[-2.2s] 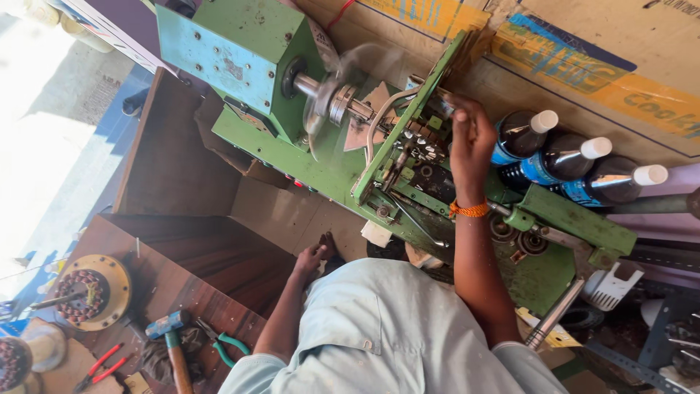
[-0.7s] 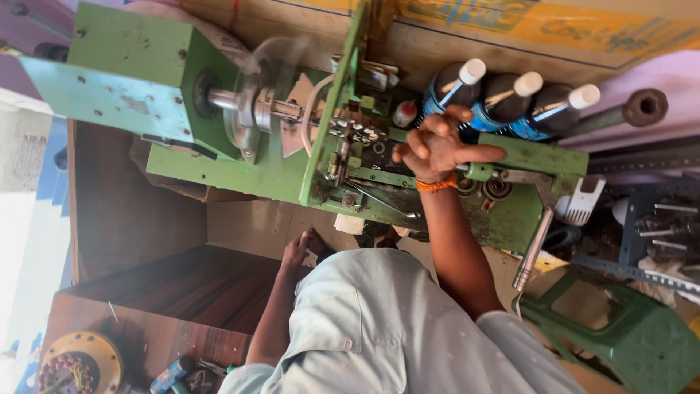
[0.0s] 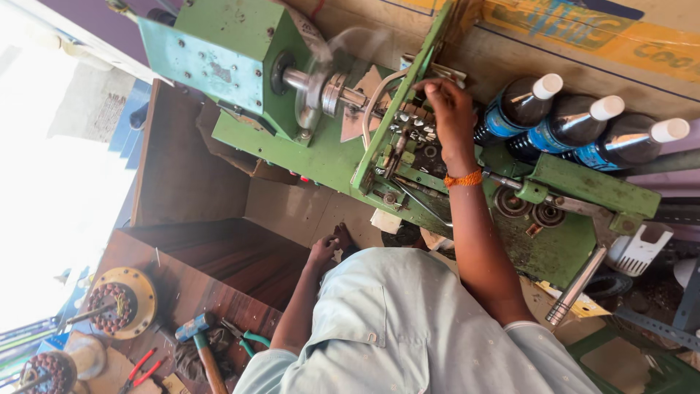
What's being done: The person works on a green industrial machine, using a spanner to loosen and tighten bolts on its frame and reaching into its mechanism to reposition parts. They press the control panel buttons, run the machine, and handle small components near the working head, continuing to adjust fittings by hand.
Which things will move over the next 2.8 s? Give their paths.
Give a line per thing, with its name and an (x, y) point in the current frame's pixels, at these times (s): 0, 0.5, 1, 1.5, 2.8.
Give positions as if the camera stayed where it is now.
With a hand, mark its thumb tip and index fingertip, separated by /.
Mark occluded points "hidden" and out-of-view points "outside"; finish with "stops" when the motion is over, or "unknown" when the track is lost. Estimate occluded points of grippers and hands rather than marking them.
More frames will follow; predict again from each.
left hand: (345, 232)/(344, 229) (343, 236)/(342, 234) (349, 220)/(348, 216) (345, 238)/(343, 235) (332, 227)/(332, 222)
right hand: (438, 85)/(426, 91) (457, 97)/(443, 96) (464, 88)/(448, 93) (443, 90)/(428, 98) (454, 85)/(440, 92)

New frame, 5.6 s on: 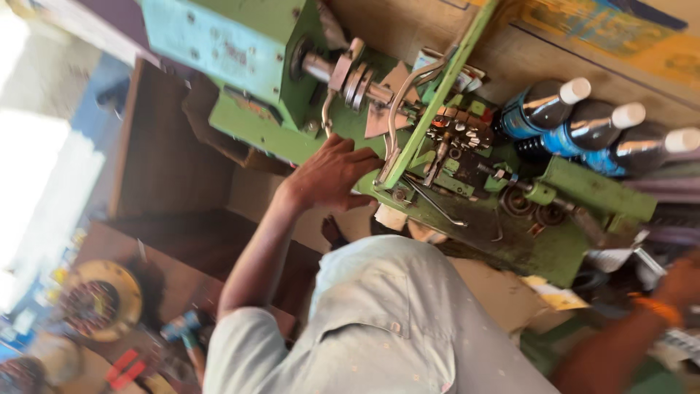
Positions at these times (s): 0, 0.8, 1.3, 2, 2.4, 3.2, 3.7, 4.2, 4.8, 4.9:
metal winding head with guide plates: (385, 98) (385, 98) (385, 98) (385, 98) (385, 98) (378, 104) (362, 72) (338, 220) (534, 288) (531, 290)
chrome lever handle: hidden (604, 265) (604, 265) (604, 265) (631, 279) hidden hidden (666, 256) hidden hidden
round slotted stator with copper coils: (459, 126) (440, 116) (437, 112) (447, 129) stops
curved metal flyer arm: (327, 113) (328, 119) (331, 119) (332, 120) (328, 127) stops
left hand: (370, 206)/(381, 167) (379, 201)/(388, 166) (383, 199)/(390, 164) (388, 198)/(394, 159) (339, 165)/(340, 147) (358, 110)/(364, 95) (375, 99)/(375, 84) (310, 212)/(325, 203) (444, 235)/(458, 226) (433, 213)/(453, 211)

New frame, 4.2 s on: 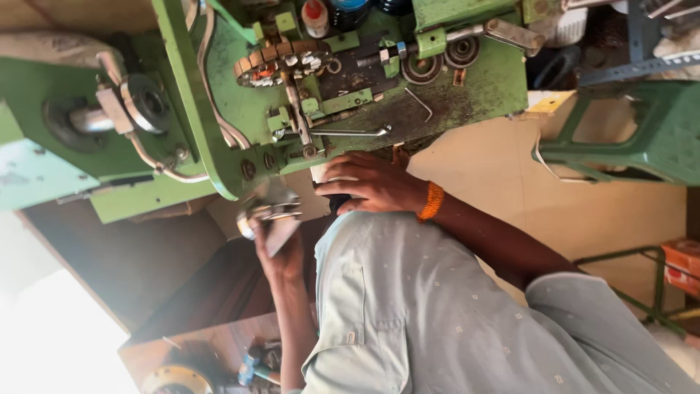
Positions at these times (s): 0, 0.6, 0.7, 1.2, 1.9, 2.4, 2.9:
metal winding head with guide plates: (271, 216) (487, 132) (490, 134) (451, 116) (422, 111) (424, 111) (407, 123)
small Allen key: (421, 104) (421, 104) (421, 104) (424, 104) (440, 127) (452, 144) (421, 149)
left hand: (251, 223)/(259, 202) (383, 143)/(388, 125) (360, 130)/(375, 114) (411, 119)/(409, 103) (372, 149)/(343, 110) (408, 128)/(400, 91) (404, 133)/(404, 107)
right hand: (345, 216)/(322, 191) (476, 141)/(475, 125) (479, 141)/(478, 128) (442, 130)/(441, 106) (423, 121)/(427, 96) (452, 123)/(440, 122) (412, 130)/(407, 139)

